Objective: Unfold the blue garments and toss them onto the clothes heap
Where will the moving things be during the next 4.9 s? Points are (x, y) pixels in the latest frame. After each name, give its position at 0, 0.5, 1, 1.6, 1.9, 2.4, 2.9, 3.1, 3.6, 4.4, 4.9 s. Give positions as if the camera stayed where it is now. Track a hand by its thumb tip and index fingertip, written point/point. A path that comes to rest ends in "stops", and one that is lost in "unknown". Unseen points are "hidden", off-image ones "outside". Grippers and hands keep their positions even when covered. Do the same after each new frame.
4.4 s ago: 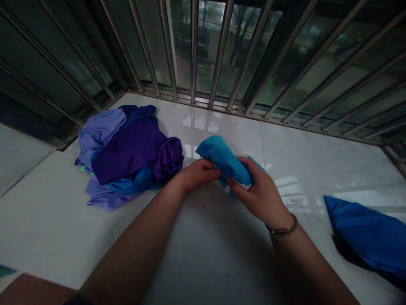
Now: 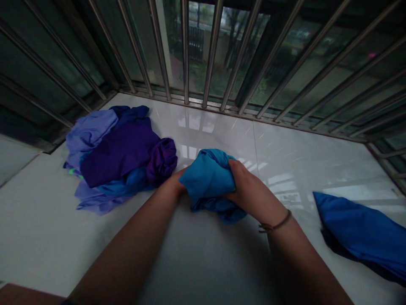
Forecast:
turquoise shirt with green logo: (211, 181) (272, 151) (156, 139) stops
blue shirt with white print: (363, 232) (363, 232) (363, 232) (363, 232) (363, 232) (363, 232) (363, 232) (363, 232) (363, 232) (363, 232) (381, 234)
right hand: (224, 190)/(222, 162) (268, 151)/(276, 149) (246, 165)/(245, 157) (252, 160)/(266, 156) (252, 158)/(265, 153) (256, 268)/(260, 240) (270, 298)/(266, 262) (271, 297)/(268, 262) outside/(267, 267) (272, 295)/(267, 263) (325, 233)/(324, 223)

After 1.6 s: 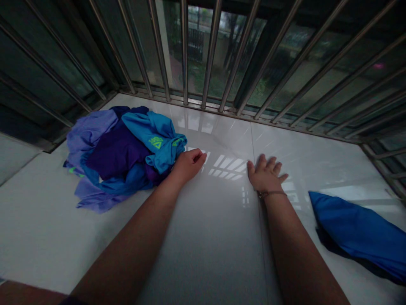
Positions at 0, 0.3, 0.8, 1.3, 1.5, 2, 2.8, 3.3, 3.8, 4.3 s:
blue shirt with white print: (359, 231) (359, 231) (359, 231) (359, 231) (359, 231) (359, 231) (359, 231) (377, 237) (392, 237) outside
left hand: (207, 155)/(200, 164) (205, 151)/(201, 159) (203, 203)/(193, 210) (135, 255)/(134, 259) (136, 253)/(137, 257) (135, 252)/(132, 261) (137, 256)/(137, 263) (133, 262)/(133, 271) (131, 268)/(128, 279) outside
right hand: (251, 161)/(264, 157) (250, 159)/(263, 155) (253, 267)/(257, 240) (266, 297)/(263, 262) (268, 296)/(265, 262) (268, 304)/(264, 266) (268, 293)/(265, 263) (321, 233)/(320, 224) (402, 254)/(376, 245) outside

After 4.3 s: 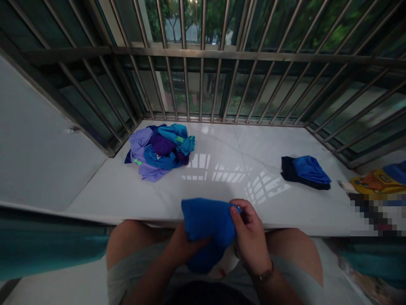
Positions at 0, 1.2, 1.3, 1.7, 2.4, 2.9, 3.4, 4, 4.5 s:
blue shirt with white print: (208, 227) (202, 230) (205, 227) (204, 232) (191, 232) (194, 211) (153, 157) stops
blue gradient garment: (311, 169) (311, 169) (311, 169) (311, 169) (311, 169) (311, 169) (311, 169) (271, 173) (228, 184)
dark navy folded garment: (296, 175) (296, 175) (296, 175) (296, 175) (296, 175) (296, 175) (296, 175) (258, 181) (234, 195)
left hand: (203, 231)/(201, 220) (156, 195)/(156, 211) unknown
right hand: (230, 208)/(228, 207) (246, 200)/(232, 204) (235, 205)/(227, 210) (221, 222)/(218, 210) (206, 209)/(202, 221) (228, 183)/(227, 182) unknown

